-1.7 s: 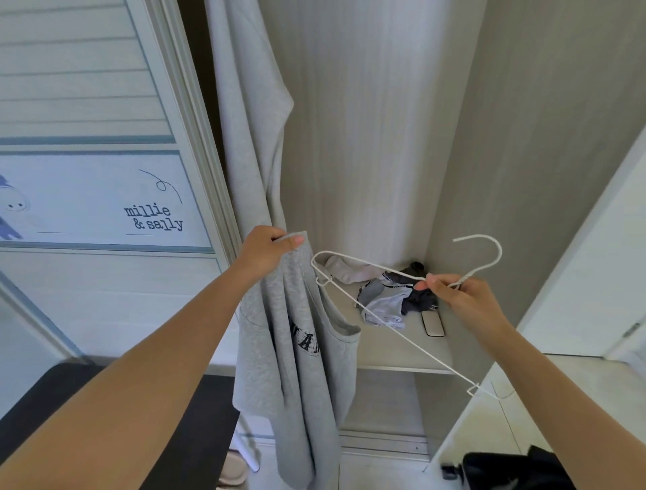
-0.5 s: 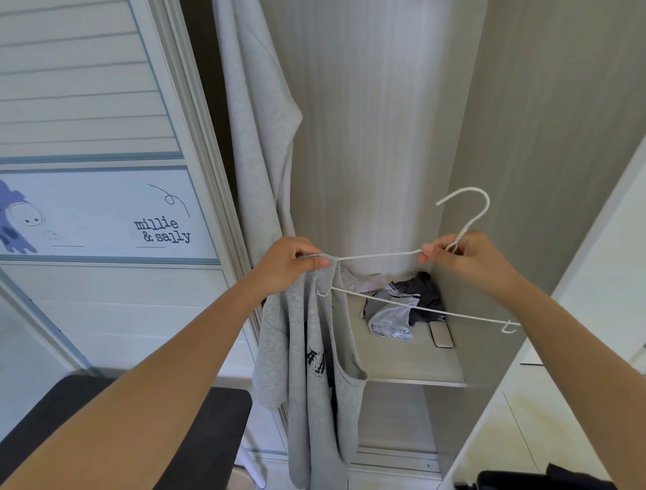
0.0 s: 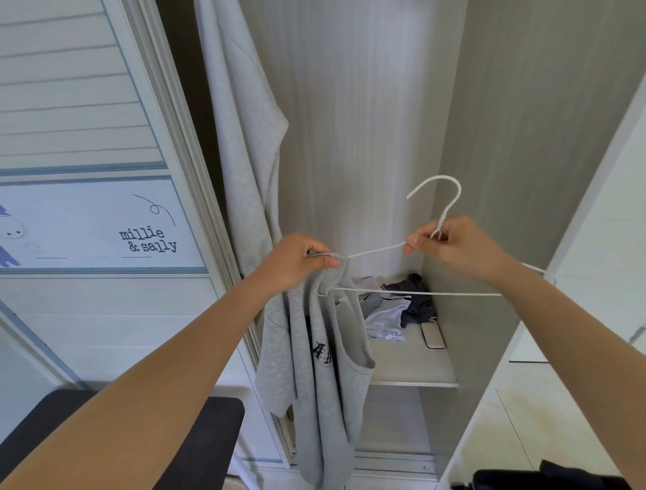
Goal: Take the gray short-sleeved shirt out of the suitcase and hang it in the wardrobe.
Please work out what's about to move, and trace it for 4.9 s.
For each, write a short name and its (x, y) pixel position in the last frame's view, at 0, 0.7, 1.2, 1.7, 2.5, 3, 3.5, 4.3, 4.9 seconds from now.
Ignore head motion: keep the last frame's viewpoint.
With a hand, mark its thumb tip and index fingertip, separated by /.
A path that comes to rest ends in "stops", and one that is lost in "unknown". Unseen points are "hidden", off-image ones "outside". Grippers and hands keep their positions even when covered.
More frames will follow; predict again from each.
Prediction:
gray short-sleeved shirt with lettering: (319, 364) (309, 353) (333, 351) (336, 335) (346, 331) (386, 322) (362, 318) (409, 299) (402, 155)
white wire hanger: (434, 261) (457, 241) (386, 268) (373, 228) (342, 237) (363, 200) (379, 188) (421, 155) outside
left hand: (338, 260)/(329, 267) (329, 251)/(323, 256) (375, 239)/(374, 244) (333, 223)/(328, 229) (303, 239)/(295, 252) (319, 209)/(321, 202) (305, 206)/(306, 205) (322, 172)/(330, 179) (316, 54)/(313, 39)
right hand: (406, 236)/(404, 253) (441, 218)/(436, 233) (375, 236)/(369, 249) (395, 315)/(376, 300) (437, 234)/(428, 233) (421, 210)/(436, 222) (414, 198)/(421, 215) (441, 142)/(434, 158) outside/(479, 47)

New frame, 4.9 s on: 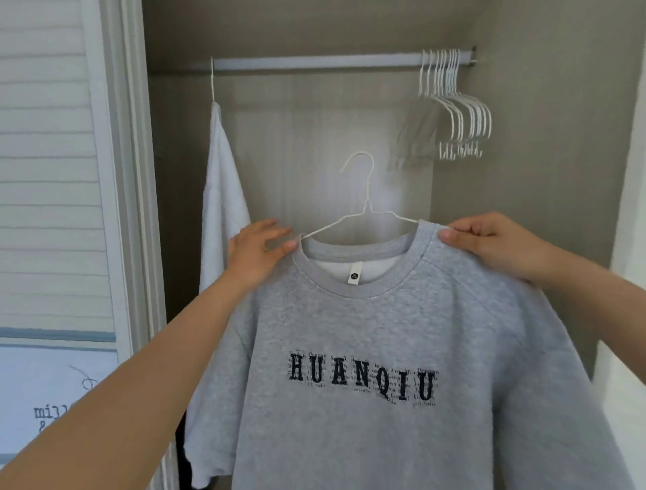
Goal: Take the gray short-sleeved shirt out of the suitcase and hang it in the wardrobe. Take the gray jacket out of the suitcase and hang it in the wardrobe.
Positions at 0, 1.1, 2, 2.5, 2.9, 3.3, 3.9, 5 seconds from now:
gray short-sleeved shirt with lettering: (368, 379) (261, 228) (264, 273) stops
white wire hanger: (367, 217) (212, 100) hidden hidden hidden hidden hidden hidden
left hand: (295, 240)/(294, 226) (201, 214)/(184, 199) (365, 358)/(375, 342) outside unknown
right hand: (431, 225)/(440, 257) (241, 105)/(247, 106) (407, 372)/(396, 361) unknown

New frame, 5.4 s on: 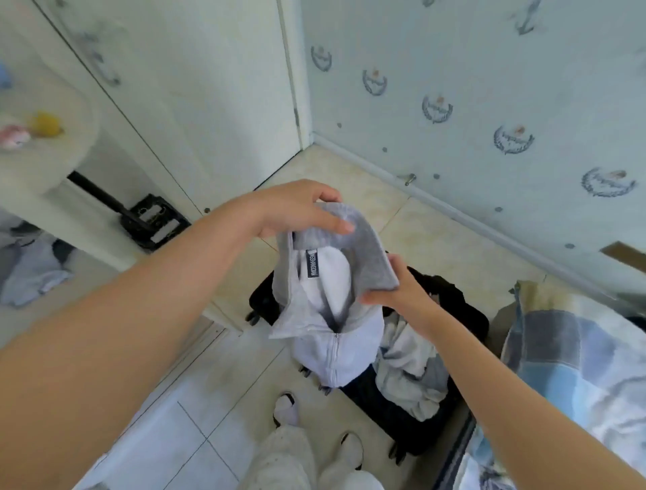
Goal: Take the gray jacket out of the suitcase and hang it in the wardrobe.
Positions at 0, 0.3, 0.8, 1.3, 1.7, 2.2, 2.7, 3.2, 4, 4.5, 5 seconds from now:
gray zip-up jacket: (331, 298) (207, 328) outside outside hidden hidden hidden hidden hidden hidden hidden
left hand: (357, 233)/(341, 228) (174, 241)/(168, 246) outside outside unknown
right hand: (357, 302)/(367, 263) (208, 305)/(202, 259) outside unknown

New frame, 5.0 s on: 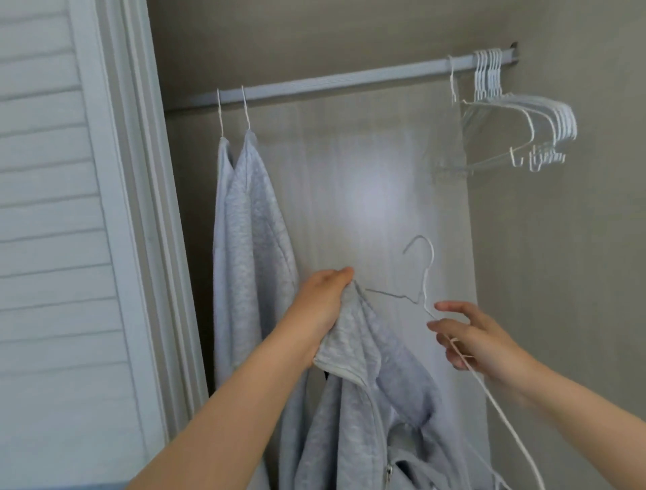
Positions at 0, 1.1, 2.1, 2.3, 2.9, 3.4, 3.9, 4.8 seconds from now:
gray zip-up jacket: (373, 409) outside hidden hidden hidden hidden outside outside
white wire hanger: (429, 338) outside outside outside outside outside outside outside
left hand: (349, 265)/(357, 283) outside outside outside outside outside outside outside
right hand: (430, 327)/(432, 311) outside outside outside outside outside outside outside

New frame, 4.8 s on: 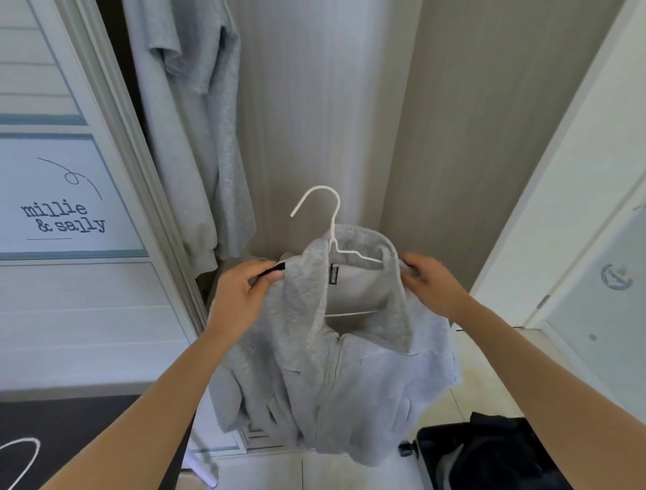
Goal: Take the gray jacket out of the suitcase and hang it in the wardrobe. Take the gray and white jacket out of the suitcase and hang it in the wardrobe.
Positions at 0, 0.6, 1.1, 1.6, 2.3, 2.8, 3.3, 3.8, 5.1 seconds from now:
gray zip-up jacket: (338, 354) (337, 346) (389, 287) (402, 163) outside outside (226, 9) (232, 18) (232, 18)
white wire hanger: (337, 271) (332, 231) (387, 150) (367, 14) outside outside outside hidden hidden
left hand: (278, 270)/(283, 264) (267, 237)/(269, 244) (286, 160)/(290, 157) (258, 74)/(247, 33) outside outside outside (295, 148)/(307, 136) outside
right hand: (394, 267)/(396, 278) (401, 223)/(412, 241) (453, 156)/(429, 172) (409, 14)/(397, 28) outside outside outside (337, 113)/(335, 108) outside

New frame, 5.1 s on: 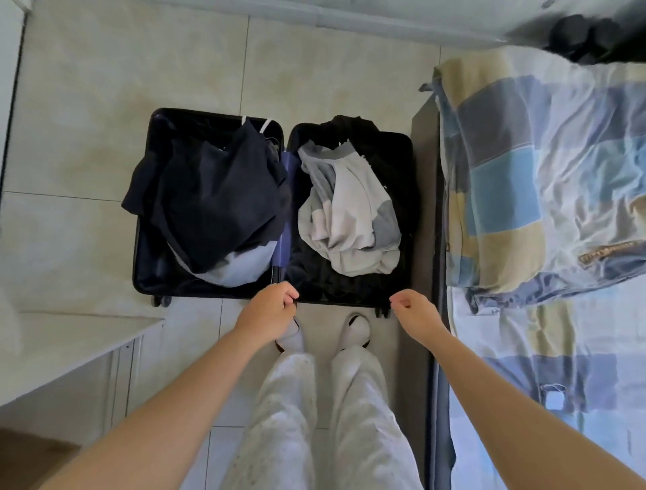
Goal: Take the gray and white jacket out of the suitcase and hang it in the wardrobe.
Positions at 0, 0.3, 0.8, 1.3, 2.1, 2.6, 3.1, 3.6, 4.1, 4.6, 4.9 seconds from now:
gray and white jacket: (348, 209) (348, 209) (342, 209) (340, 221) (298, 330) outside hidden hidden hidden hidden hidden
left hand: (289, 302)/(299, 297) (301, 264)/(308, 260) (301, 253)/(303, 255) (341, 217)/(328, 232) (256, 340)/(277, 330) outside unknown
right hand: (396, 303)/(391, 298) (360, 254)/(373, 242) (340, 234)/(342, 235) (352, 271)/(346, 274) (335, 258)/(339, 238) (168, 475)/(88, 398) unknown

